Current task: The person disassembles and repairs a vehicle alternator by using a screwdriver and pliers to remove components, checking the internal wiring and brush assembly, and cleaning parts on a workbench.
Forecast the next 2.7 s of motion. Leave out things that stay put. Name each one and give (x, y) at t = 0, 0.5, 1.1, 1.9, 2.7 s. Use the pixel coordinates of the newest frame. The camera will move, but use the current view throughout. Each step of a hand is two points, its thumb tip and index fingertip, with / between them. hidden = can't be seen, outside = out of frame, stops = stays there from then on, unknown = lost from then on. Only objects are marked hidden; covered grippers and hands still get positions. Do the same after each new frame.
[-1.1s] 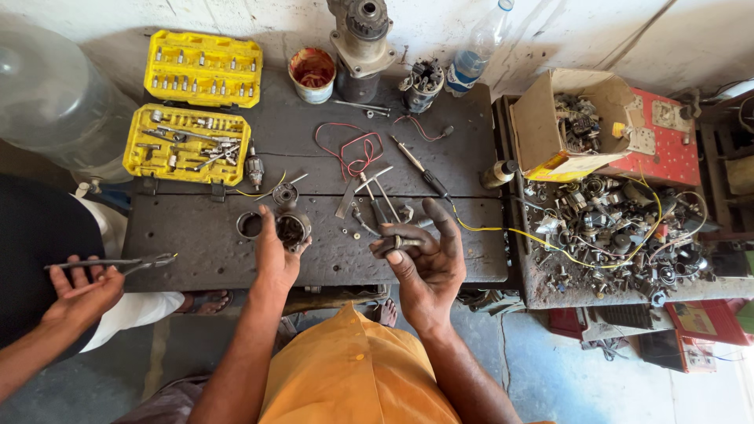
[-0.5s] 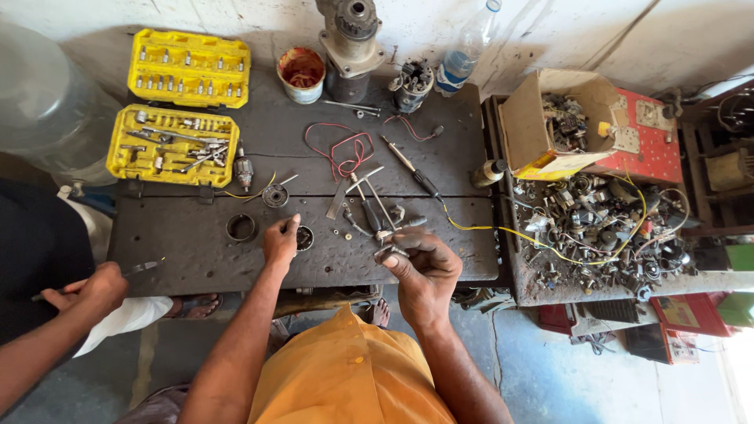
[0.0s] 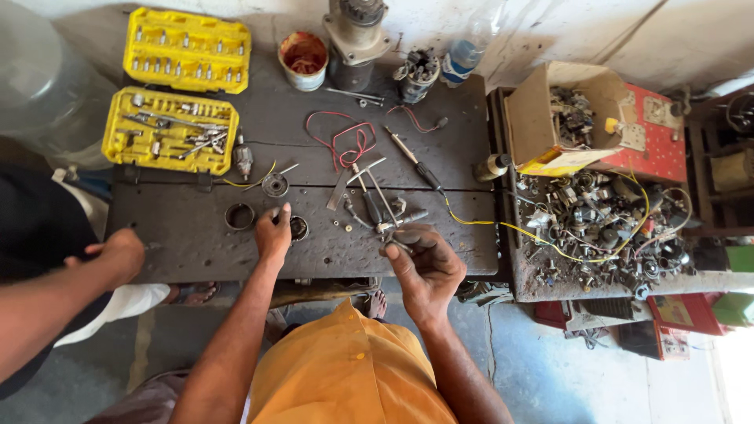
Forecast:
small metal shaft: (395, 244) (334, 248) (318, 264) (252, 269) (266, 214)
left hand: (287, 205)/(280, 211) (326, 260)/(322, 227) (304, 274)/(305, 256) (261, 269)/(260, 267) (265, 218)/(232, 194)
right hand: (391, 247)/(398, 238) (347, 251)/(345, 240) (337, 264)/(335, 255) (355, 265)/(359, 261) (352, 276)/(356, 273)

